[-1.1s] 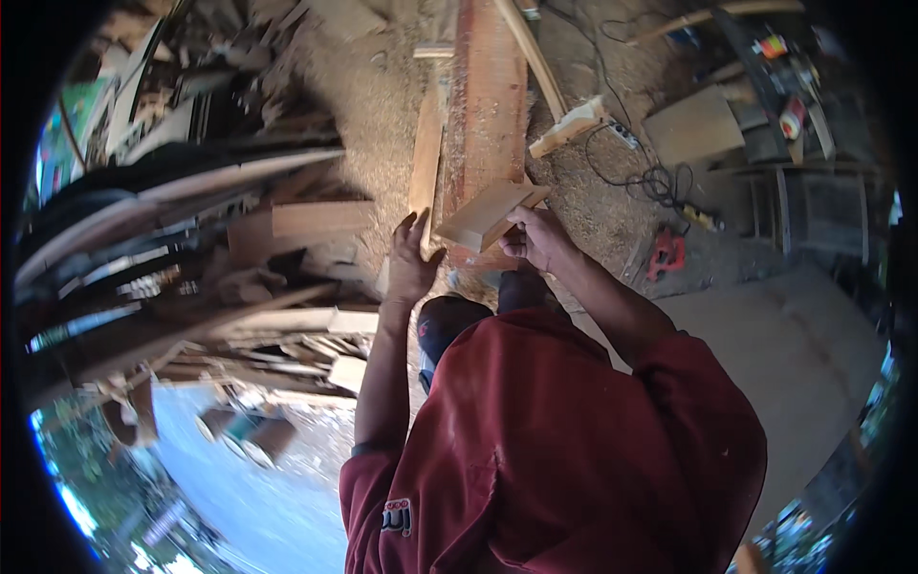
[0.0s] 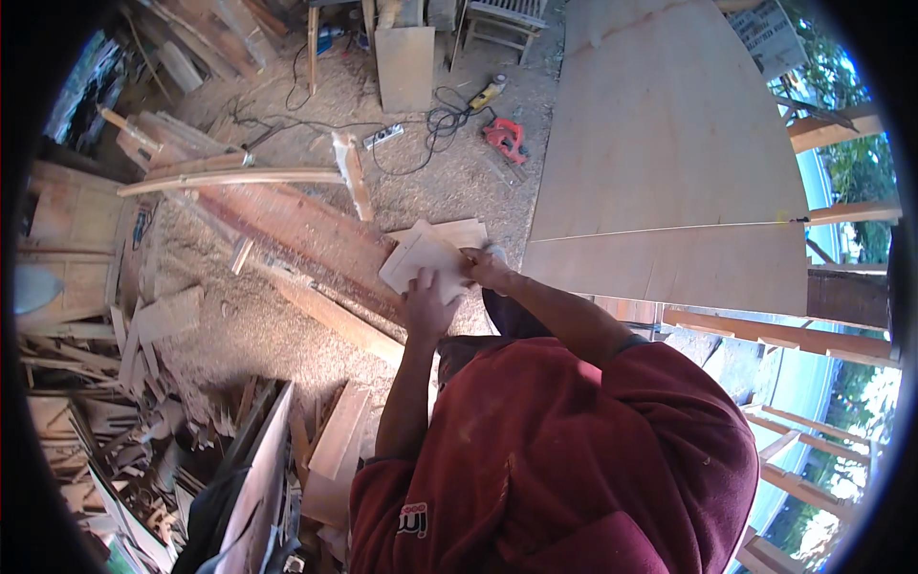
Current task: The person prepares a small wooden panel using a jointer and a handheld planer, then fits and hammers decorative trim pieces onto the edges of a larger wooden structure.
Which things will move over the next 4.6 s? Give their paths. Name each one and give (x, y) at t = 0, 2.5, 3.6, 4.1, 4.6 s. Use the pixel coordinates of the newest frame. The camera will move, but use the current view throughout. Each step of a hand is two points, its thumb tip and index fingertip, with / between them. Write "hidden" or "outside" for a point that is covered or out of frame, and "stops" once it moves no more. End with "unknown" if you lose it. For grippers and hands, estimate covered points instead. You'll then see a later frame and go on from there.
small square wooden panel: (426, 264) (422, 291) stops
red electric hand planer: (505, 139) (513, 201) (481, 283) (469, 298) (462, 307)
left hand: (452, 296)/(430, 270) (429, 283)/(397, 255) (425, 275)/(405, 246) stops
right hand: (458, 271)/(452, 254) (534, 198)/(528, 192) (515, 286)/(505, 279) (502, 302)/(493, 292) (500, 313)/(485, 308)

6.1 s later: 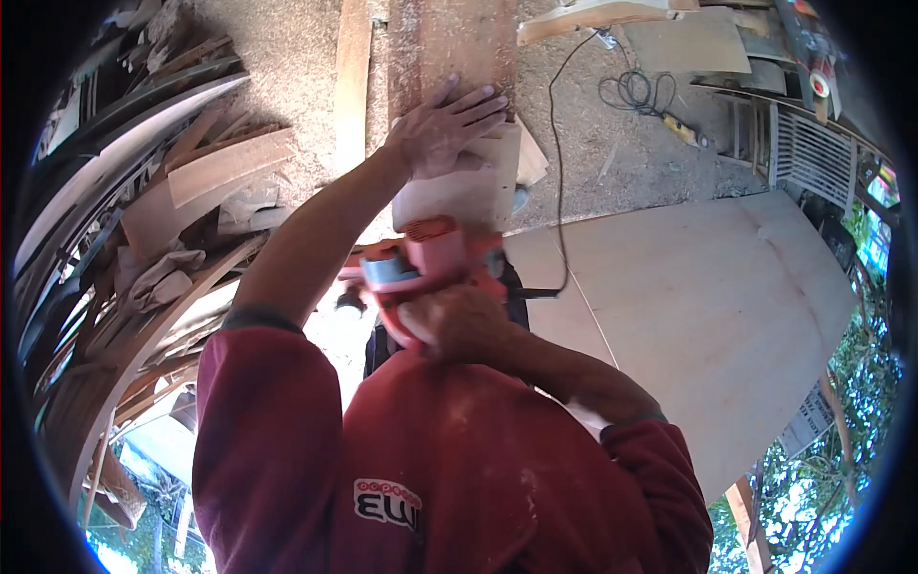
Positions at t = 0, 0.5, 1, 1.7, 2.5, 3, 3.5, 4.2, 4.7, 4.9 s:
red electric hand planer: (423, 270) (490, 257) (471, 252) (433, 248) (501, 279) (609, 285) (589, 289) (508, 266) (499, 254) (494, 254)
left hand: (480, 165)/(505, 113) (482, 166)/(504, 112) (485, 162)/(506, 112) (484, 154)/(506, 106) (369, 153)/(356, 137) (414, 210)/(427, 214) (405, 185)/(386, 174) (447, 160)/(468, 125) stops
right hand: (421, 338)/(423, 323) (508, 314)/(508, 295) (492, 308)/(485, 289) (427, 326)/(437, 295) (478, 360)/(480, 320) (592, 341)/(601, 303) (585, 338)/(591, 319) (508, 327)/(521, 300) (506, 307)/(516, 289) (501, 305)/(514, 291)

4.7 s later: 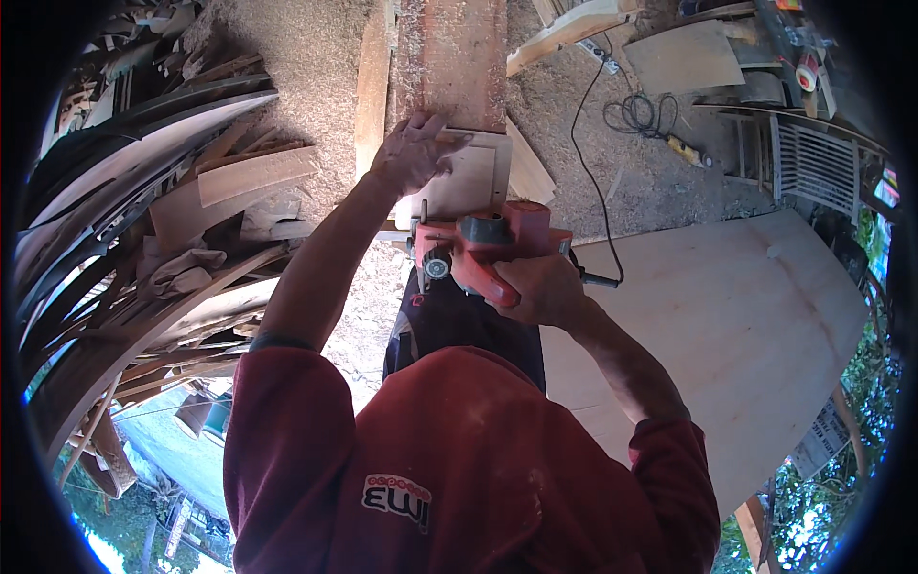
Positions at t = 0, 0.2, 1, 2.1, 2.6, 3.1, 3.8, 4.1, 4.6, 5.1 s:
small square wooden panel: (453, 181) (453, 179) (455, 177) (455, 181) (455, 181) (455, 178) (456, 177) (476, 172) (575, 176) (661, 231)
red electric hand planer: (492, 248) (486, 247) (450, 241) (434, 278) (559, 286) (567, 290) (614, 284) (628, 275) (686, 254) (670, 230)
left hand: (449, 169)/(466, 142) (450, 167)/(467, 139) (450, 171)/(466, 140) (427, 153)/(430, 113) (396, 216)/(382, 198) (418, 211)/(404, 213) (398, 188)/(412, 202) (430, 178)/(430, 189) (505, 193)/(501, 192) (637, 208)/(633, 211)
right hand: (498, 298)/(507, 281) (493, 296)/(505, 282) (451, 294)/(463, 280) (414, 350)/(417, 308) (542, 340)/(551, 301) (559, 340)/(563, 303) (602, 331)/(610, 295) (619, 315)/(628, 283) (675, 291)/(668, 274) (662, 248)/(655, 240)

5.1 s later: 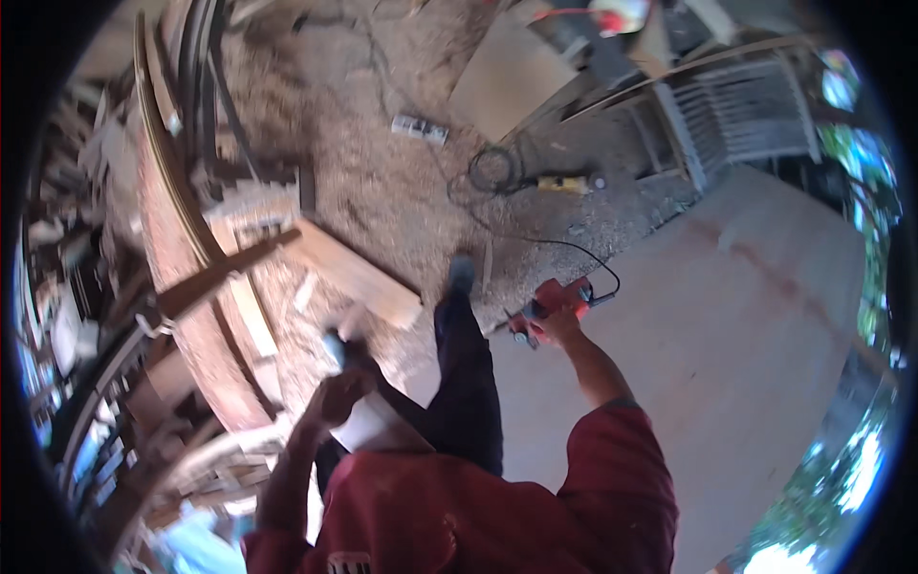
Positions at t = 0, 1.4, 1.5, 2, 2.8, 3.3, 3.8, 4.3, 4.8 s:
small square wooden panel: (376, 426) (404, 312) (408, 301) (429, 275) (384, 156) (134, 146) (129, 157) (149, 96) hidden
red electric hand planer: (551, 306) (533, 279) (534, 276) (532, 254) stops
left hand: (368, 392)/(370, 393) (383, 301)/(377, 296) (383, 290)/(376, 286) (387, 280)/(377, 263) (285, 235)/(232, 206) (114, 222)/(130, 197) (108, 224)/(145, 206) (116, 140)/(134, 122) (153, 3)/(148, 5)
right hand: (543, 332)/(534, 325) (550, 267)/(539, 263) (548, 263)/(536, 255) (492, 259)/(477, 256) (465, 109)/(414, 102) unknown

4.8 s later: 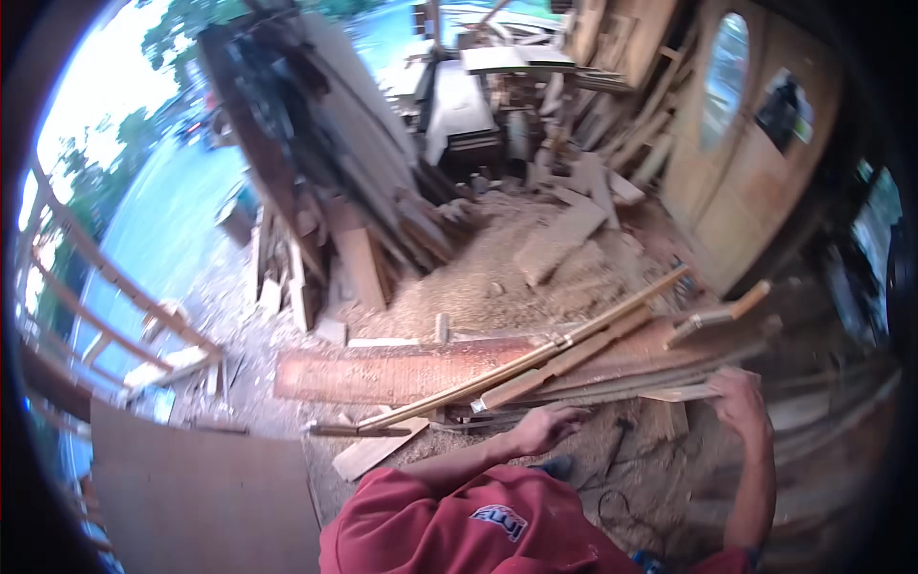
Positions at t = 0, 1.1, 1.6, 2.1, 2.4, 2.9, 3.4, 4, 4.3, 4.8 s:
small square wooden panel: (680, 393) (745, 285) (744, 264) (739, 280) (735, 289) (730, 290) (731, 289) (723, 301) stops
left hand: (570, 425)/(579, 413) (703, 320)/(702, 294) (703, 289)/(707, 285) (704, 298)/(704, 296) (701, 304)/(697, 302) (699, 305)/(697, 303) (700, 305)/(696, 306) (695, 316)/(690, 316) (701, 319)/(700, 299) (710, 292)/(705, 287)
right hand: (710, 398)/(709, 389) (762, 288)/(762, 268) (762, 261)/(757, 241) (752, 277)/(747, 258) (747, 285)/(743, 269) (743, 287)/(739, 270) (741, 287)/(736, 271) (736, 297)/(731, 285) (748, 294)/(742, 284) (749, 299)/(739, 281)

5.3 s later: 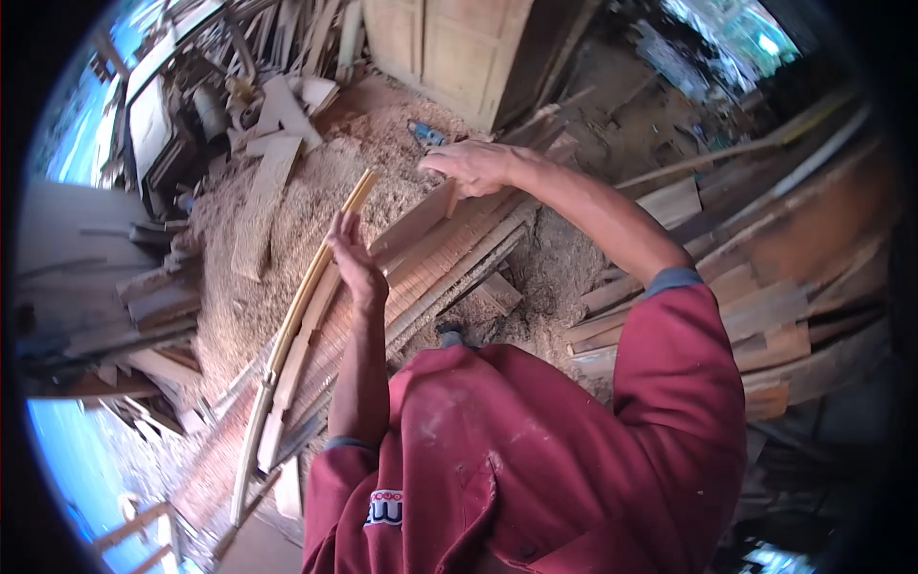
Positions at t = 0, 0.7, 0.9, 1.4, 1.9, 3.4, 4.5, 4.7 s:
hammer with wooden handle: hidden hidden (450, 336) (450, 336) (442, 336) (324, 316) (495, 305) (520, 260)
left hand: (324, 242)/(337, 213) (435, 176)/(424, 138) (417, 151)/(428, 137) (380, 119)/(377, 94) (430, 109)/(409, 74) (443, 160)/(440, 151) (444, 191)/(427, 160) (417, 219)/(395, 220)
right hand: (456, 188)/(421, 171) (479, 253)/(506, 219) (488, 391)/(500, 379) (438, 410)/(442, 405) (445, 354)/(447, 353) (347, 350)/(365, 339) (504, 336)/(505, 323) (526, 297)/(525, 268)

